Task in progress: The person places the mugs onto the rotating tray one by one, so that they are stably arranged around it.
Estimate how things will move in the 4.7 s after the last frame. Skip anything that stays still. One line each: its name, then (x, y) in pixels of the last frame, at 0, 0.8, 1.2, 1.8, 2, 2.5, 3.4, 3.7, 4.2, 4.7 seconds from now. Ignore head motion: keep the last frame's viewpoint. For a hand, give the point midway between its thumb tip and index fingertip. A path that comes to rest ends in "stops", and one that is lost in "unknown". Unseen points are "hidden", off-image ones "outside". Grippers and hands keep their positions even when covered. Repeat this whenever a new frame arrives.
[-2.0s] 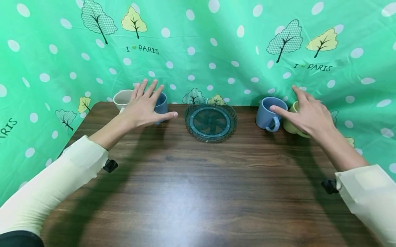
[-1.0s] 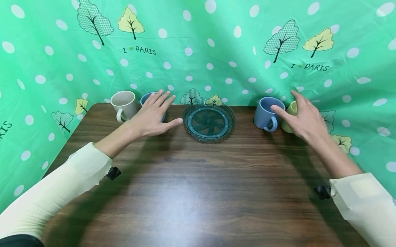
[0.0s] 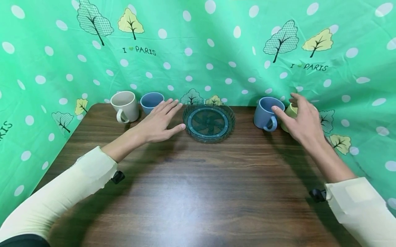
left hand: (189, 114) (192, 122) (194, 125) (196, 127) stops
right hand: (291, 98) (289, 106) (287, 109) (286, 112) (286, 113) (287, 116) (282, 121) (281, 122) (277, 122) (276, 123)

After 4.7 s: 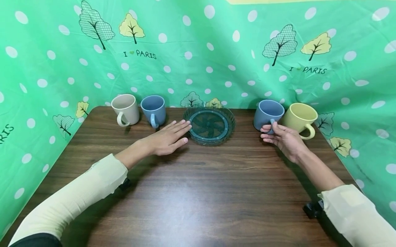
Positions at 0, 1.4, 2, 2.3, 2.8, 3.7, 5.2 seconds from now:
blue mug: (268, 115) (268, 114) (267, 111) (264, 111) (259, 112) (253, 111) (244, 107)
right hand: (275, 125) (275, 126) (275, 123) (273, 122) (269, 124) (264, 123) (257, 119)

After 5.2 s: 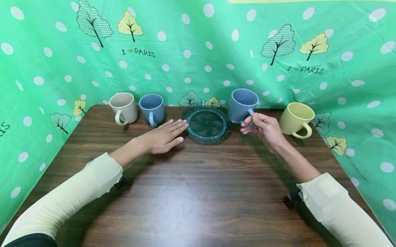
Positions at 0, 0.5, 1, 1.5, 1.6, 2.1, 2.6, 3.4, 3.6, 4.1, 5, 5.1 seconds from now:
blue mug: (243, 106) (236, 107) (231, 110) (225, 113) (224, 114) (218, 117) (213, 119) (208, 120) (210, 121) (208, 121) (205, 122) (205, 122)
right hand: (256, 118) (250, 120) (244, 123) (239, 125) (237, 126) (231, 130) (227, 131) (225, 133) (226, 132) stops

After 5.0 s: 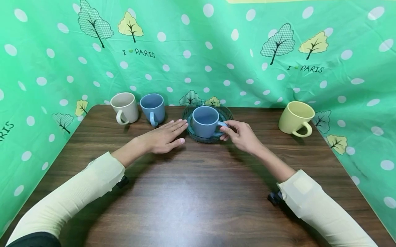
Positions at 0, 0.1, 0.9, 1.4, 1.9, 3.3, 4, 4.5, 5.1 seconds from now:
right hand: (226, 129) (227, 129) (247, 122) (267, 119) (282, 119) (309, 121) (314, 124) (316, 125) (311, 129)

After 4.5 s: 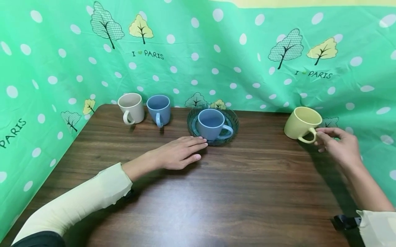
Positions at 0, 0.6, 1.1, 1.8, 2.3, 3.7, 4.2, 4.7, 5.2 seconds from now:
yellow mug: (302, 123) (302, 123) (301, 122) (301, 122) (298, 119) (274, 115) (271, 115) (263, 114) (257, 113)

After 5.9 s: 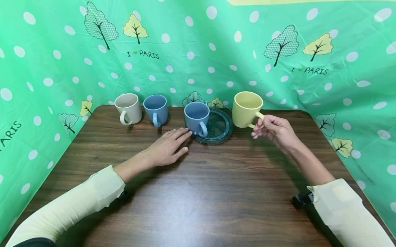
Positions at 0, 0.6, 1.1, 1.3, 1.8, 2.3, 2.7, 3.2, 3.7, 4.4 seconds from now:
yellow mug: (247, 109) (240, 111) (234, 112) (232, 113) (227, 114) (222, 117) (221, 117) (222, 116) (222, 116) (217, 122)
right hand: (268, 122) (262, 124) (256, 125) (254, 125) (249, 125) (243, 125) (243, 121) (245, 116) (245, 115) (239, 119)

